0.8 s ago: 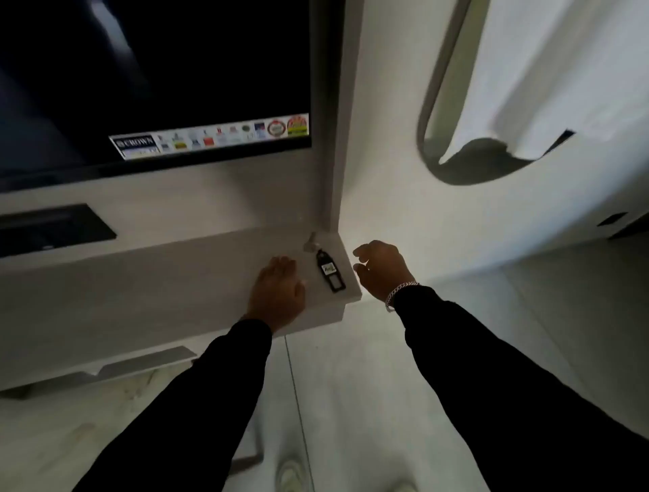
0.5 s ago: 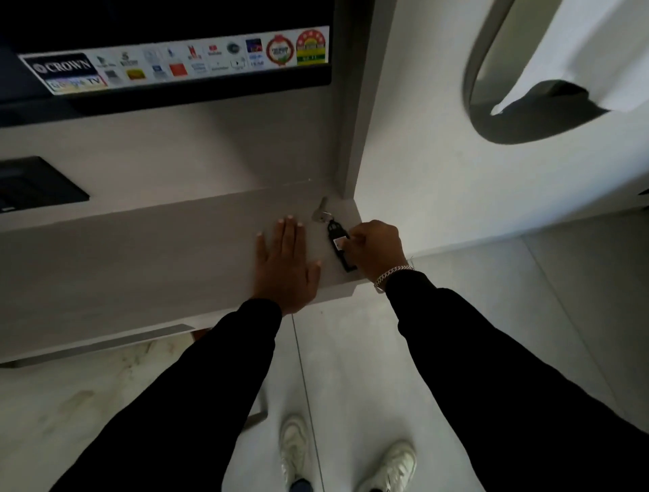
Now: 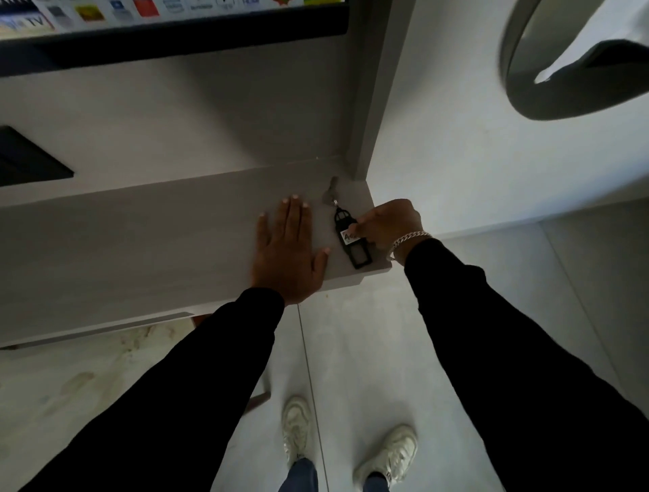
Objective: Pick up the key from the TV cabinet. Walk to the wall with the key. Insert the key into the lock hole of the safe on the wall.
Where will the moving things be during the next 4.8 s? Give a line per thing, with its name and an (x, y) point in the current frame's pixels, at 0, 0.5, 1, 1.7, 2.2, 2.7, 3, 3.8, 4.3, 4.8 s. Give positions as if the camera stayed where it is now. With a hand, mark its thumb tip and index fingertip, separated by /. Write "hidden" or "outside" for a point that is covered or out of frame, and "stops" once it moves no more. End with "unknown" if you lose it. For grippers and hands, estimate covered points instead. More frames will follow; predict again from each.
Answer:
key with black numbered tag: (350, 235) (394, 255) (643, 285) outside outside outside outside outside outside outside
left hand: (324, 246)/(302, 208) (352, 273)/(339, 236) (580, 284)/(553, 216) outside outside outside outside outside outside outside
right hand: (351, 228)/(358, 229) (399, 249)/(403, 250) (634, 275)/(626, 269) outside outside outside outside outside outside outside

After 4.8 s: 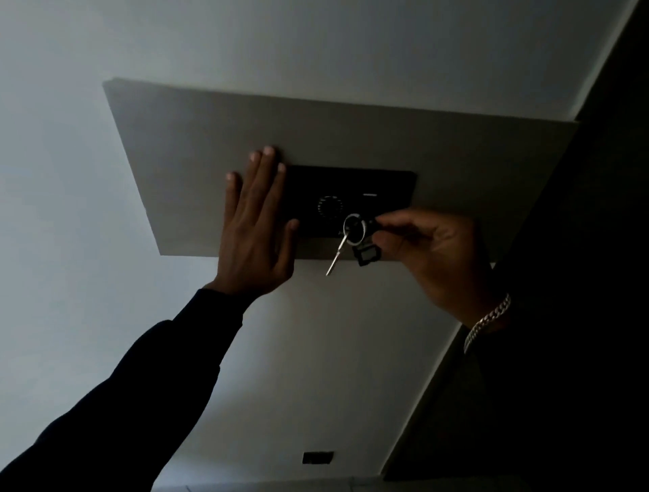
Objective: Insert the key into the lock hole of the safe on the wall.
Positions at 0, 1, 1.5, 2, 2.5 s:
key with black numbered tag: (362, 238) (371, 173) (373, 171) (375, 173) (374, 179)
left hand: (291, 212)/(273, 162) (285, 197)/(268, 142) (286, 198)/(270, 143) stops
right hand: (375, 233)/(374, 220) (383, 167)/(383, 155) (361, 139)/(363, 136) (382, 140)/(378, 125) (387, 149)/(380, 142)

